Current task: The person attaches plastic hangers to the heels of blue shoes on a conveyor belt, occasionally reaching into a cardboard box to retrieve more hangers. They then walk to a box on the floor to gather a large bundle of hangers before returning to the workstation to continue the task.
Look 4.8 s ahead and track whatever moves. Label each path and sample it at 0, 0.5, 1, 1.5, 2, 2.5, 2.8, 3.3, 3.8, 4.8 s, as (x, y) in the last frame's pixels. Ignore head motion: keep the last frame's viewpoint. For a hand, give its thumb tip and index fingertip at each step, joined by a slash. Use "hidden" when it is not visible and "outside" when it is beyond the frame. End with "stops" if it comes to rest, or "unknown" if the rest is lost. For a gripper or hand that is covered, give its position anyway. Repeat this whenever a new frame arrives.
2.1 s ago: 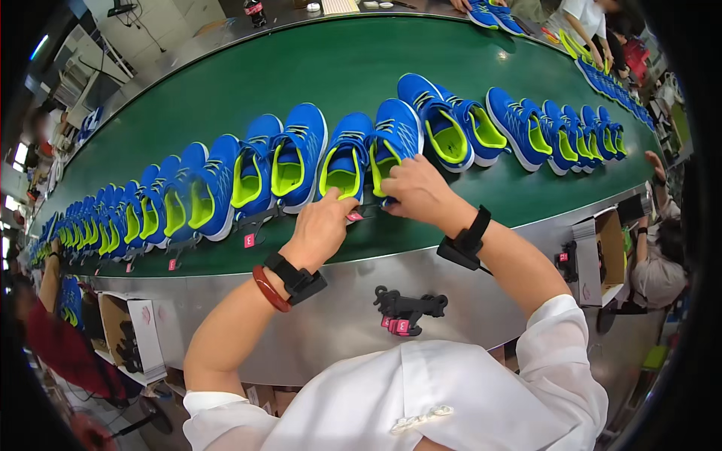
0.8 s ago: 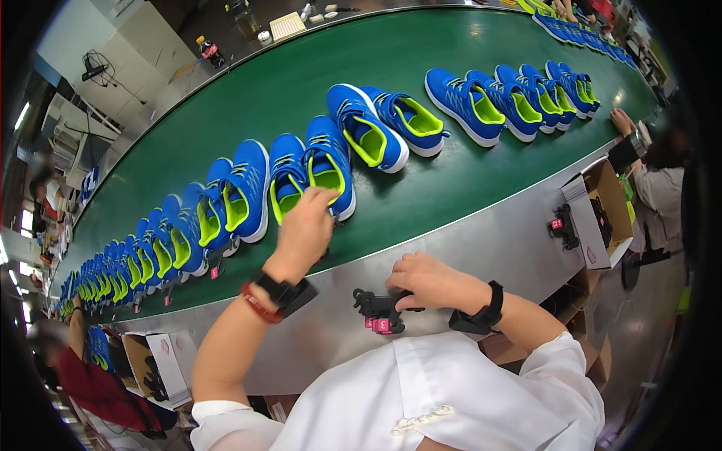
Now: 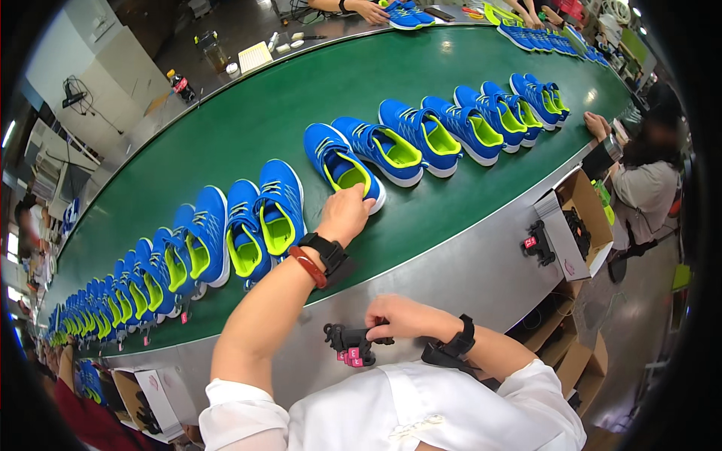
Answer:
blue shoe with lime lining: (342, 167) (327, 184) (321, 182) (320, 183) (328, 181) (322, 183) (322, 184) (323, 185) (323, 179) (320, 184)
blue shoe with lime lining: (380, 150) (380, 150) (380, 150) (380, 150) (380, 150) (375, 151) (377, 162) (367, 153) (358, 163) (355, 166)
black plastic hanger with pink tag: (359, 338) (366, 240) (365, 246) (367, 250) (366, 242) (353, 221) (353, 223) (353, 223) (362, 226) (362, 226)
left hand: (372, 200)/(363, 193) (332, 225)/(335, 213) (337, 233)/(343, 230) (338, 236)/(343, 232) (342, 234)/(355, 217) (331, 238)/(347, 212) (337, 233)/(348, 217) (341, 231)/(348, 218) (339, 240)/(359, 213) (433, 174)/(433, 168)
right hand: (369, 335)/(377, 328) (380, 242)/(372, 224) (380, 254)/(371, 239) (381, 253)/(371, 241) (376, 240)/(362, 233) (421, 168)/(414, 165) (388, 207)/(391, 192) (376, 212)/(375, 201) (394, 204)/(373, 183) (468, 222)/(460, 219)

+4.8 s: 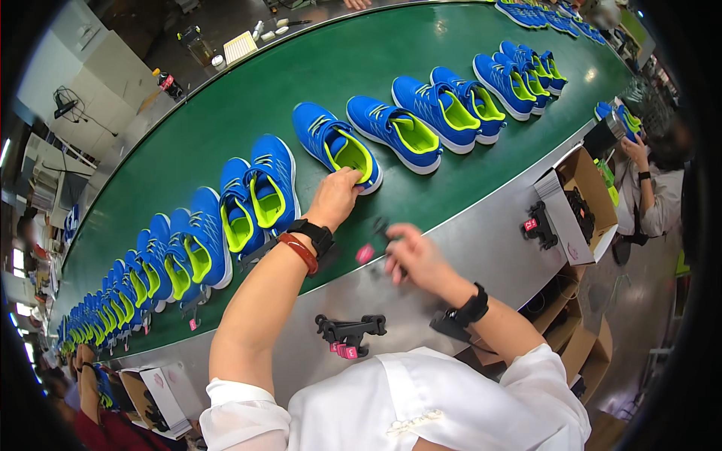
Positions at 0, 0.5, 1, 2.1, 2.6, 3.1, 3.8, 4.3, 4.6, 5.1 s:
blue shoe with lime lining: (336, 147) (334, 145) (319, 162) (312, 170) (310, 174) (307, 166) (296, 180) stops
blue shoe with lime lining: (394, 134) (394, 134) (394, 134) (365, 145) (375, 138) (341, 164) stops
blue shoe with lime lining: (434, 114) (434, 114) (434, 114) (434, 114) (434, 114) (434, 114) (419, 122) (403, 138) (403, 137) (395, 144)
blue shoe with lime lining: (468, 105) (468, 105) (468, 105) (468, 105) (468, 105) (468, 105) (468, 105) (468, 105) (468, 105) (456, 113)
black plastic hanger with pink tag: (377, 244) (378, 229) (370, 217) (351, 207) (336, 210) (328, 230) stops
black plastic hanger with pink tag: hidden hidden hidden hidden hidden hidden (400, 271) (445, 204) (433, 220) (423, 191)
left hand: (360, 187)/(360, 180) (361, 199)/(363, 197) (360, 216)/(359, 203) (338, 216)/(344, 209) (323, 220)/(332, 209) (316, 196)/(330, 187) (430, 158)/(431, 145) (420, 192)/(422, 185) (410, 188)/(411, 184) (401, 199)/(411, 185)
right hand: (391, 247)/(385, 241) (388, 226)/(380, 215) (385, 198)/(378, 195) (378, 203)/(379, 189) (368, 196)/(370, 187) (389, 272)/(390, 263) (413, 270)/(410, 267) (459, 212)/(452, 197) (444, 210)/(433, 208) (469, 145)/(466, 123)

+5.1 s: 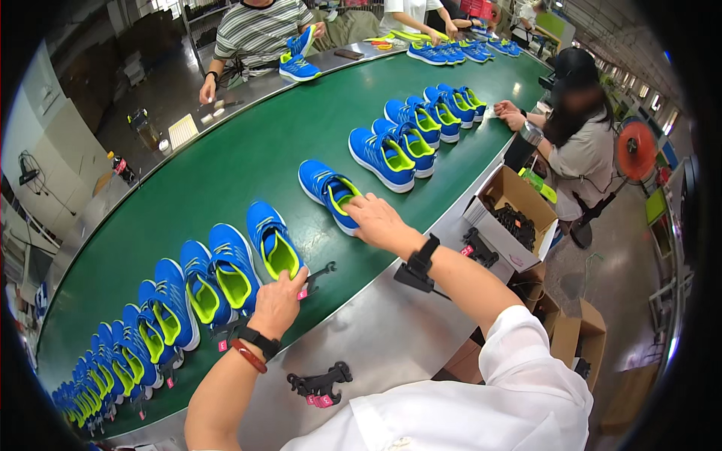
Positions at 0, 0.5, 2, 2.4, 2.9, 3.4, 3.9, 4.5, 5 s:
blue shoe with lime lining: (275, 242) (267, 245) (255, 251) (254, 254) (254, 254) (251, 253) (248, 258) stops
blue shoe with lime lining: (332, 196) (330, 218) (281, 238) stops
blue shoe with lime lining: (381, 159) (381, 159) (381, 159) (381, 159) (381, 159) (381, 159) (381, 159) (324, 213) (321, 207)
blue shoe with lime lining: (413, 124) (413, 124) (413, 124) (402, 127) (403, 132) (378, 164) (374, 170) stops
blue shoe with lime lining: (434, 118) (434, 118) (434, 118) (423, 119) (427, 124) (407, 157) (404, 166) stops
black plastic hanger with pink tag: (315, 280) (301, 279) (288, 298) (288, 306) (291, 305) (291, 295) (286, 297) (280, 300) (280, 300)
black plastic hanger with pink tag: hidden hidden hidden hidden hidden hidden hidden (362, 342) (379, 243)
left hand: (295, 291)/(302, 276) (288, 289)/(296, 279) (273, 301)/(278, 296) (274, 309)/(280, 303) (277, 306)/(283, 303) (278, 296)/(284, 289) (293, 282)/(292, 273) (340, 242)/(342, 234) (348, 244)/(348, 243)
right hand: (353, 223)/(344, 202) (338, 260)/(340, 243) (415, 153)/(421, 135) (413, 135)/(423, 133) (425, 146)/(425, 147) (403, 175)/(407, 177) (392, 250)/(386, 241) (378, 338)/(376, 330) (395, 247)/(388, 237)

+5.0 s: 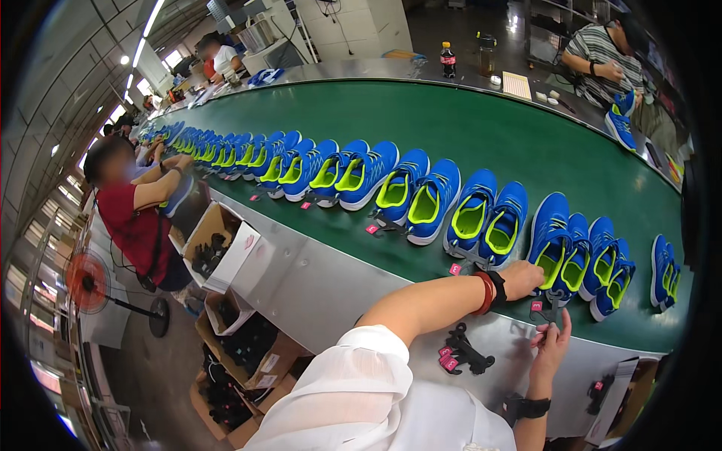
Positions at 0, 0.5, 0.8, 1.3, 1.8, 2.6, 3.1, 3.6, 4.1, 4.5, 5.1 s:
black plastic hanger with pink tag: (548, 309) (547, 309) (542, 309) (546, 303) (546, 281) (555, 287) stops
black plastic hanger with pink tag: hidden hidden hidden hidden hidden hidden (495, 359) (580, 316) (564, 308) (567, 313) (573, 298)
left hand: (533, 285)/(533, 285) (526, 285)/(525, 283) (528, 288)/(527, 286) (529, 293)/(551, 285) (522, 279)/(531, 279) (520, 280)/(545, 275) (583, 276)/(589, 274) (577, 281)/(578, 281) (574, 282)/(574, 283) (572, 290)/(581, 291) (564, 293)/(575, 293)
right hand: (552, 325)/(557, 313) (545, 325)/(550, 310) (538, 327)/(541, 312) (555, 308)/(548, 298) (555, 296)/(565, 288) (565, 301)/(571, 282) (500, 373)/(510, 361) (585, 327)/(585, 317) (570, 317)/(566, 308) (578, 312)/(566, 312) (590, 314)/(599, 306)

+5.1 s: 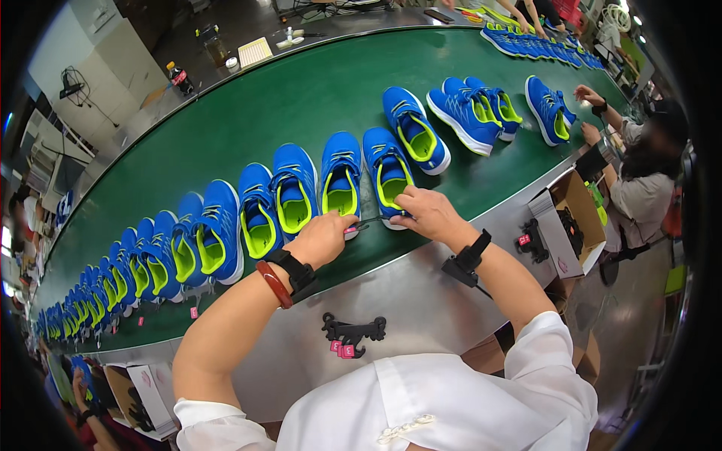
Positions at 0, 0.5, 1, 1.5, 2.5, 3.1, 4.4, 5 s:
blue shoe with lime lining: (388, 176) (386, 162) (384, 162) (347, 170) stops
blue shoe with lime lining: (416, 130) (416, 130) (416, 130) (416, 130) (415, 130) (415, 133) (396, 149) (390, 155)
blue shoe with lime lining: (460, 122) (460, 122) (460, 122) (460, 122) (460, 122) (460, 122) (445, 135) (425, 143)
black plastic hanger with pink tag: hidden hidden hidden hidden (433, 221) (432, 205) (422, 182) (415, 190)
left hand: (339, 233)/(357, 220) (345, 229)/(356, 222) (344, 230)/(354, 223) (333, 232)/(354, 208) (415, 169)/(415, 168) (411, 176)/(416, 172) (405, 191)/(412, 185) (398, 202)/(411, 188)
right hand: (395, 224)/(401, 208) (394, 219)/(398, 207) (391, 218)/(393, 206) (401, 205)/(392, 180) (442, 229)/(437, 220) (441, 197)/(431, 198) (444, 182)/(449, 170) (432, 179)/(430, 167)

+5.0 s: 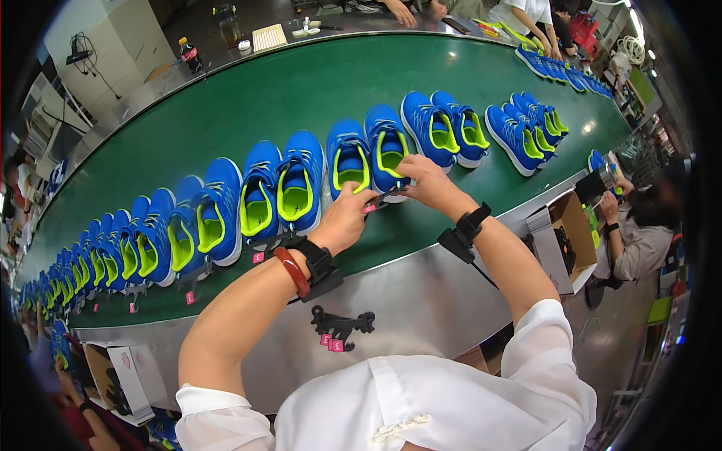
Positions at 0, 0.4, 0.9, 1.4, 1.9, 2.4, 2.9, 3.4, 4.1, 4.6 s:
blue shoe with lime lining: (429, 131) (429, 131) (425, 132) (422, 129) (414, 138) (403, 139) (393, 140) stops
blue shoe with lime lining: (460, 129) (460, 129) (460, 129) (460, 129) (460, 129) (446, 131) (445, 138) (446, 136) (425, 145) (425, 145)
black plastic hanger with pink tag: hidden hidden (344, 322) (435, 185) (430, 190) (421, 185) (419, 177) (418, 179) (412, 191) hidden
black plastic hanger with pink tag: hidden hidden hidden hidden hidden hidden (364, 304) (364, 304) (368, 300) (387, 300)
left hand: (358, 212)/(375, 199) (351, 171)/(365, 166) (418, 159)/(429, 142) (411, 167)/(415, 161) (409, 175)/(431, 163) (403, 184)/(405, 182) (404, 183)/(407, 180) (404, 185)/(408, 184) (400, 160)/(412, 152) (452, 171)/(460, 169)
right hand: (401, 190)/(399, 178) (377, 286)/(379, 274) (366, 321)/(371, 309) (443, 196)/(441, 184) (439, 185)/(429, 185) (452, 171)/(449, 153) (439, 178)/(446, 168) (434, 183)/(436, 171) (375, 309)/(371, 294) (395, 303)/(397, 292)

